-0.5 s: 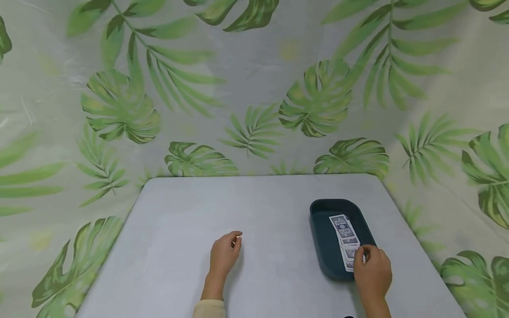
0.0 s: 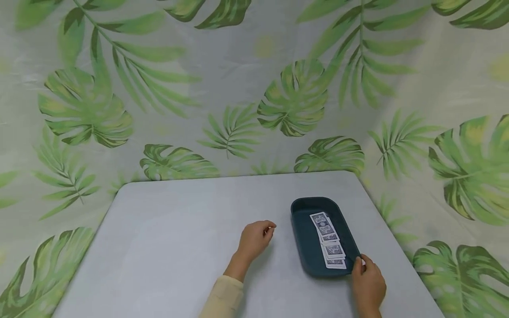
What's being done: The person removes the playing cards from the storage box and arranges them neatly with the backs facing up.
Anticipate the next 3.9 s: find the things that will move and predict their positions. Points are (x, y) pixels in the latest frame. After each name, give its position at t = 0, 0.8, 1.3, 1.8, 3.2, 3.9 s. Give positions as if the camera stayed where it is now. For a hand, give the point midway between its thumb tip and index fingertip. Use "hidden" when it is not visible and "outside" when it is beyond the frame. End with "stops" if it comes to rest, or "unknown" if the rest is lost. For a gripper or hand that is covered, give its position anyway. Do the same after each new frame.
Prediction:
blue-backed playing card: (322, 223) (322, 223) (324, 224) (326, 226) (280, 212) (269, 227)
left hand: (278, 227) (325, 215) (319, 218) (320, 221) (275, 201) (265, 217)

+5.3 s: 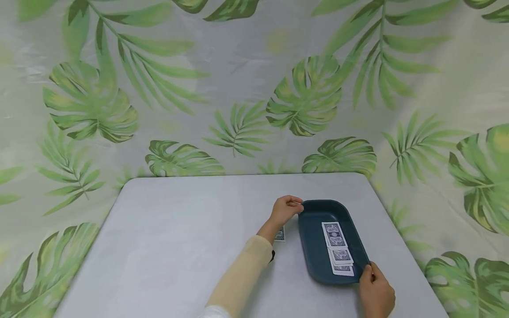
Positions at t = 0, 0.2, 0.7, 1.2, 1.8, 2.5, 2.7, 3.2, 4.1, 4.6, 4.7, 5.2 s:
blue-backed playing card: (334, 234) (334, 234) (334, 234) (335, 234) (336, 232) (339, 223) (338, 220) (301, 214) (259, 226) (258, 227) stops
left hand: (305, 204) (318, 208) (330, 218) (330, 226) (328, 225) (335, 209) (333, 206) (298, 199) (255, 212) stops

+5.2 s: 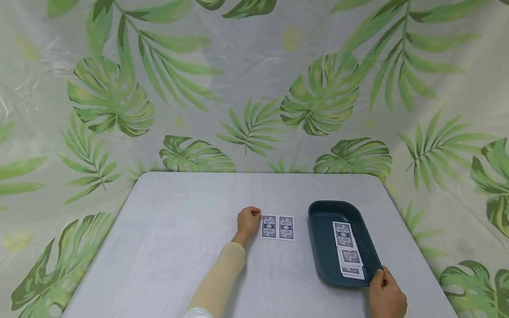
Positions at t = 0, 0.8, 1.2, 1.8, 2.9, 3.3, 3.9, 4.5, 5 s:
blue-backed playing card: (343, 234) (343, 234) (343, 234) (343, 234) (343, 234) (345, 235) (346, 235) (349, 232) (339, 224)
left hand: (263, 213) (280, 207) (299, 205) (330, 211) (342, 226) (341, 230) (341, 228) (342, 219) (336, 208)

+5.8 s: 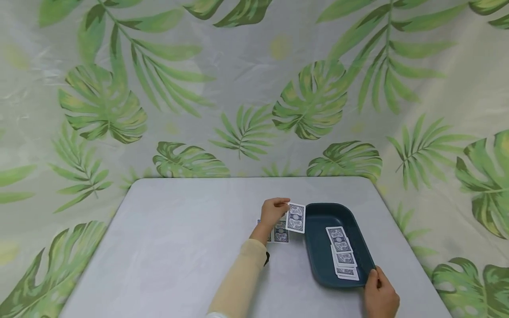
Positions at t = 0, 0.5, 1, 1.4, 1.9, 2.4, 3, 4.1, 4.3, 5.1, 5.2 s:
blue-backed playing card: (296, 217) (267, 220) (251, 226) (246, 229) stops
left hand: (292, 202) (264, 206) (249, 212) (243, 216) (242, 216) (253, 212) (286, 209) (338, 219) (338, 220) (332, 231) (332, 231)

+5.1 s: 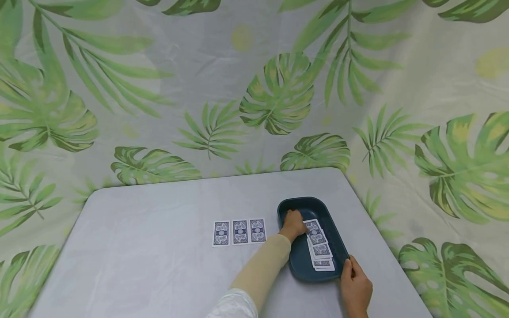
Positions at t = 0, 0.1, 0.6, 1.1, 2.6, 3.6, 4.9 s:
blue-backed playing card: (315, 231) (315, 232) (316, 231) (316, 228) (247, 214) (206, 227) (198, 233)
left hand: (308, 225) (307, 225) (310, 222) (311, 215) (243, 199) (204, 212) (196, 219)

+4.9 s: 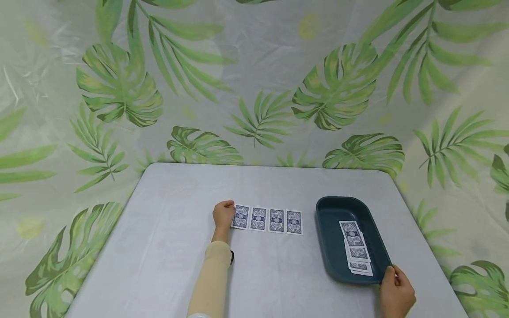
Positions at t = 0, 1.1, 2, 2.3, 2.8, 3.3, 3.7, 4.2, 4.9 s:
left hand: (237, 204) (259, 197) (309, 195) (327, 199) (355, 212) (350, 219) (350, 226) (349, 230) (352, 224)

